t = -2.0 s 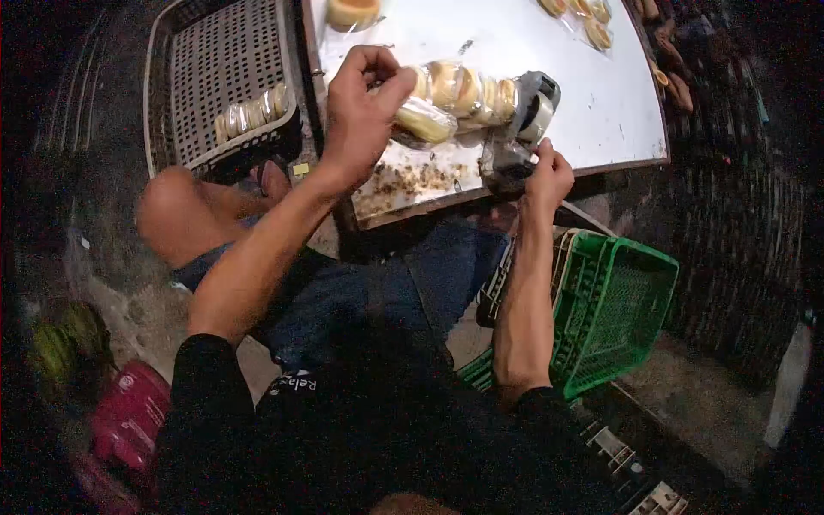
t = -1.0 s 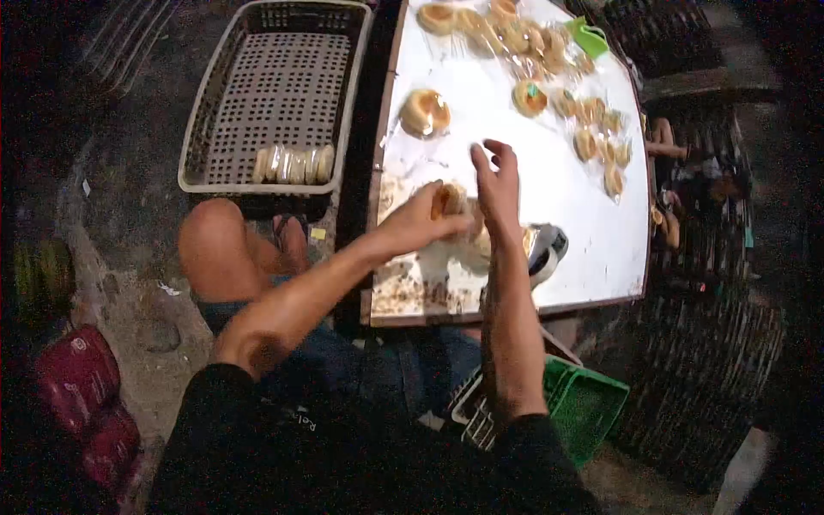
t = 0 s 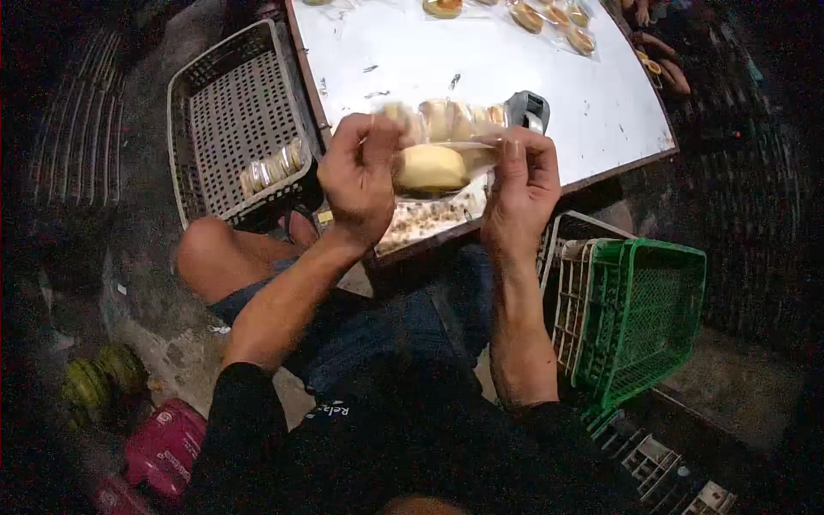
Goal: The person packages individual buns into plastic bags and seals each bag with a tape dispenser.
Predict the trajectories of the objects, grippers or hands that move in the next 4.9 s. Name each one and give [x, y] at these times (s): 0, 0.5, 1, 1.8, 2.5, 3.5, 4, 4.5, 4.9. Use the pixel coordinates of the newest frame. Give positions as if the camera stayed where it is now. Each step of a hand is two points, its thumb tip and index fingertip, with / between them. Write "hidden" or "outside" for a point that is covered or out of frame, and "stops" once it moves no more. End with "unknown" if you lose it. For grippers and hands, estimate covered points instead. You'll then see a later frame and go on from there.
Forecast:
bun in clear plastic bag: [431, 170] [420, 190] [403, 191] [413, 195] [420, 189] [414, 178] [420, 181] [396, 156] [362, 123]
left hand: [400, 129]/[391, 120] [400, 120]/[409, 129] [393, 129]/[369, 80] [378, 116]/[397, 122] [415, 126]/[416, 128] [403, 127]/[379, 132] [413, 138]/[395, 140] [370, 99]/[361, 93] [342, 73]/[317, 85]
right hand: [509, 142]/[505, 143] [443, 145]/[457, 118] [411, 153]/[415, 126] [466, 126]/[459, 132] [456, 121]/[467, 100] [484, 155]/[518, 146] [519, 200]/[509, 214] [411, 129]/[414, 133] [427, 23]/[444, 22]

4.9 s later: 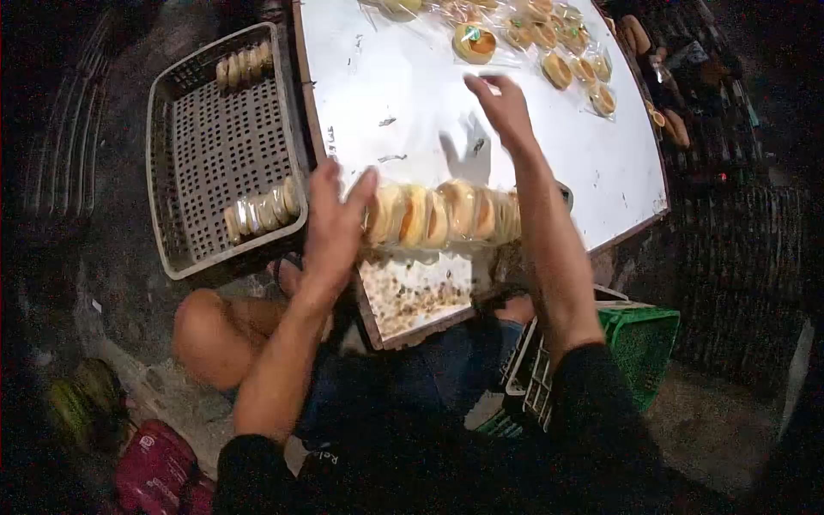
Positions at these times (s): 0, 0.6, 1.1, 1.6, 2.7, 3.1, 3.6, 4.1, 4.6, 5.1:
bun in clear plastic bag: [412, 215] [412, 215] [412, 215] [412, 215] [412, 215] [412, 215] [412, 215] [410, 226] [347, 163] [199, 236]
bun in clear plastic bag: [384, 215] [392, 232] [401, 254] [401, 254] [401, 254] [401, 254] [401, 254] [272, 241] [222, 236] [197, 234]
bun in clear plastic bag: [474, 44] [359, 215] [433, 309] [435, 320] [439, 273] [439, 285] [443, 274] [354, 200] hidden hidden
row of bagged buns: [457, 212] [457, 212] [457, 212] [457, 212] [457, 212] [457, 212] [457, 212] [449, 216] [373, 153] [230, 223]
left hand: [375, 171]/[332, 157] [299, 154]/[311, 152] [437, 325]/[435, 324] [424, 302]/[414, 287] [453, 321]/[432, 322] [439, 283]/[414, 288] [431, 269]/[416, 270] [369, 240]/[362, 204] [322, 201]/[319, 131] [202, 245]/[182, 206]
right hand: [466, 81]/[482, 79] [377, 237]/[398, 186] [549, 356]/[552, 333] [564, 327]/[542, 311] [477, 311]/[487, 307] [546, 273]/[548, 272] [476, 313]/[475, 312] [426, 257]/[442, 235] [362, 178]/[352, 135] [219, 203]/[214, 179]

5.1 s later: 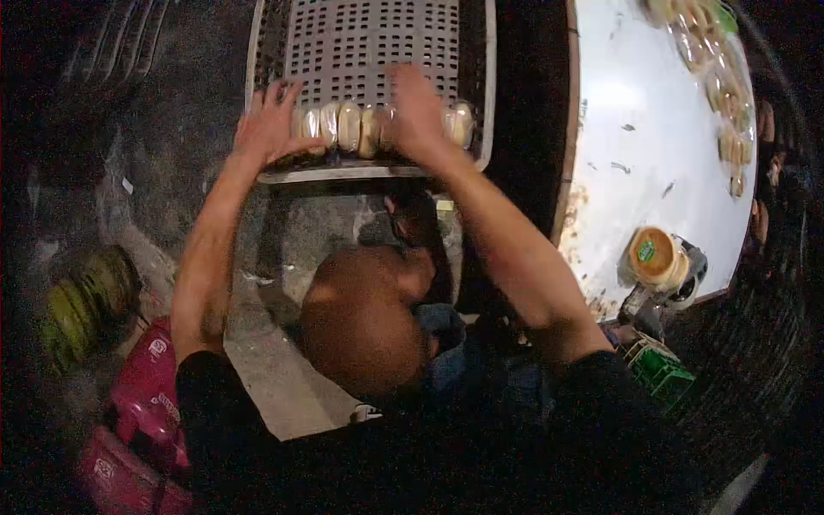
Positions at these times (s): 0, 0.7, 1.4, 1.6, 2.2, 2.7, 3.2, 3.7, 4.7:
bun in clear plastic bag: [310, 129] [282, 136] stops
row of bagged buns: [364, 129] [348, 130] stops
bun in clear plastic bag: hidden hidden hidden [713, 202] [685, 219] [696, 161] [700, 415] [650, 442] [670, 398]
bun in clear plastic bag: hidden hidden hidden [701, 127] [701, 127] [617, 133] [624, 139] stops
left hand: [323, 149]/[302, 87] [399, 54]/[377, 22] [376, 48]/[355, 15] [650, 96]/[645, 37] [678, 298]/[669, 237] [707, 203]/[665, 138] [699, 420]/[698, 417] [683, 432]/[707, 422] [719, 378]/[707, 353]
right hand: [384, 106]/[390, 71] [748, 180]/[749, 216] [700, 89]/[709, 84] [725, 169]/[726, 152] [709, 211]/[720, 205] [700, 158]/[718, 158] [712, 408]/[712, 406] [709, 417]/[706, 408] [711, 387]/[710, 380]

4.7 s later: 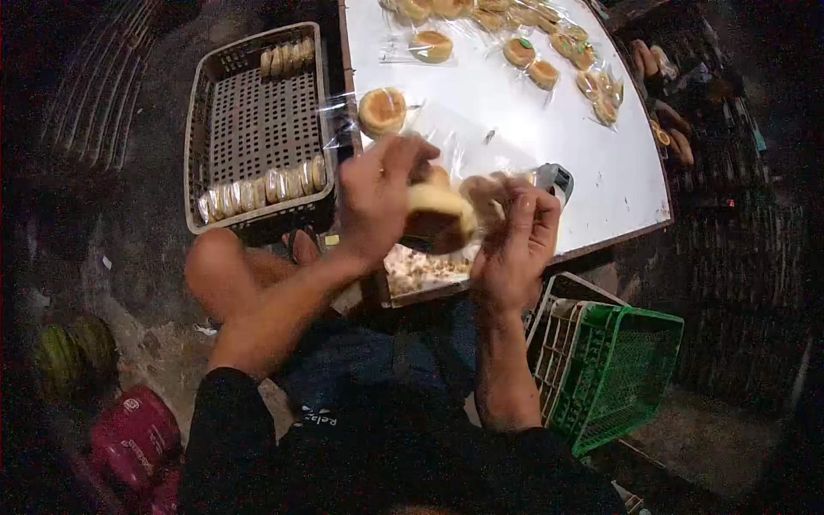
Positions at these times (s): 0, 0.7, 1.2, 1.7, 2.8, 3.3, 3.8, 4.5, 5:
bun in clear plastic bag: [435, 216] [482, 222] [429, 256] [469, 192] hidden [463, 205] [462, 225] [448, 245] [471, 201]
bun in clear plastic bag: [435, 178] [435, 178] [435, 178] [435, 178] [435, 178] [435, 178] [435, 178] [453, 158] [466, 143]
left hand: [421, 140]/[427, 150] [442, 171]/[454, 175] [423, 142]/[424, 142] [435, 153]/[448, 164] [453, 177]/[442, 164] [465, 192]/[448, 183] [454, 193]/[440, 184] [458, 183]/[441, 174] [418, 143]/[395, 130]
right hand: [516, 194]/[509, 189] [489, 213]/[495, 205] [419, 277]/[444, 240] [490, 213]/[507, 192] [447, 207]/[465, 170] [485, 194]/[493, 191] [548, 230]/[543, 240] [463, 222]/[469, 211] [458, 148]/[488, 135]

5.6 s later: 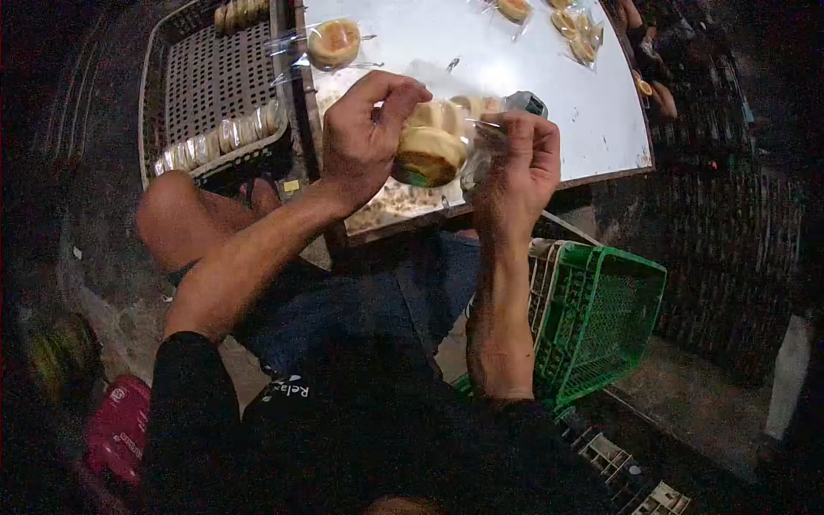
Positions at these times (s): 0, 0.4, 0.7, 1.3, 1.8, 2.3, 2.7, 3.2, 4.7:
bun in clear plastic bag: [429, 154] [409, 172] [405, 170] [398, 168] [419, 132] [417, 148] [408, 156] [403, 113] hidden
bun in clear plastic bag: [333, 44] [333, 44] [333, 44] [333, 44] [333, 44] [333, 44] [333, 44] [333, 44] [433, 183]
left hand: [417, 88]/[420, 93] [441, 123]/[431, 104] [407, 92]/[404, 98] [433, 104]/[421, 45] [422, 100]/[409, 101] [410, 105]/[400, 100] [407, 119]/[398, 114] [415, 91]/[383, 91] [456, 132]/[452, 126]
right hand: [522, 118]/[512, 122] [491, 104]/[486, 94] [405, 133]/[418, 105] [428, 129]/[441, 110] [457, 108]/[467, 105] [527, 169]/[517, 179] [421, 146]/[426, 141] [412, 54]/[423, 39] [512, 127]/[513, 125]

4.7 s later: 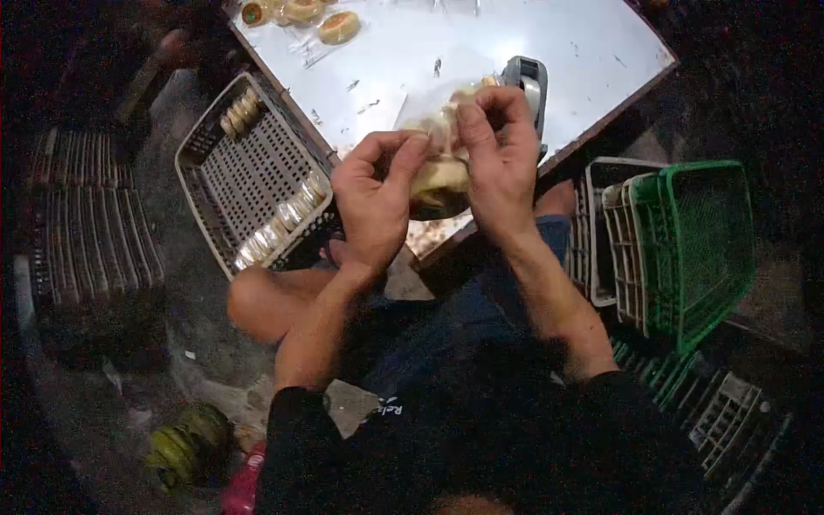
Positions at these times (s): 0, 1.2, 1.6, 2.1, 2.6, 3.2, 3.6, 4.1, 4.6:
bun in clear plastic bag: [439, 188] [410, 159] [422, 170] [426, 186] [385, 151] hidden hidden hidden hidden
bun in clear plastic bag: [339, 27] [339, 27] [339, 27] [339, 27] [339, 27] [385, 142] [423, 158] [414, 192] [405, 194]
left hand: [422, 140]/[421, 135] [375, 127]/[354, 134] [399, 138]/[380, 142] [408, 148]/[393, 152] [382, 124]/[355, 130] [353, 118]/[347, 122] [362, 144]/[370, 127] [319, 127]/[309, 114] [321, 117]/[328, 123]
right hand: [461, 108]/[468, 104] [472, 113]/[491, 96] [541, 125]/[546, 135] [420, 158]/[432, 134] [359, 63]/[362, 58] [382, 97]/[393, 81] [462, 136]/[472, 131] [423, 90]/[414, 100] [415, 95]/[401, 101]

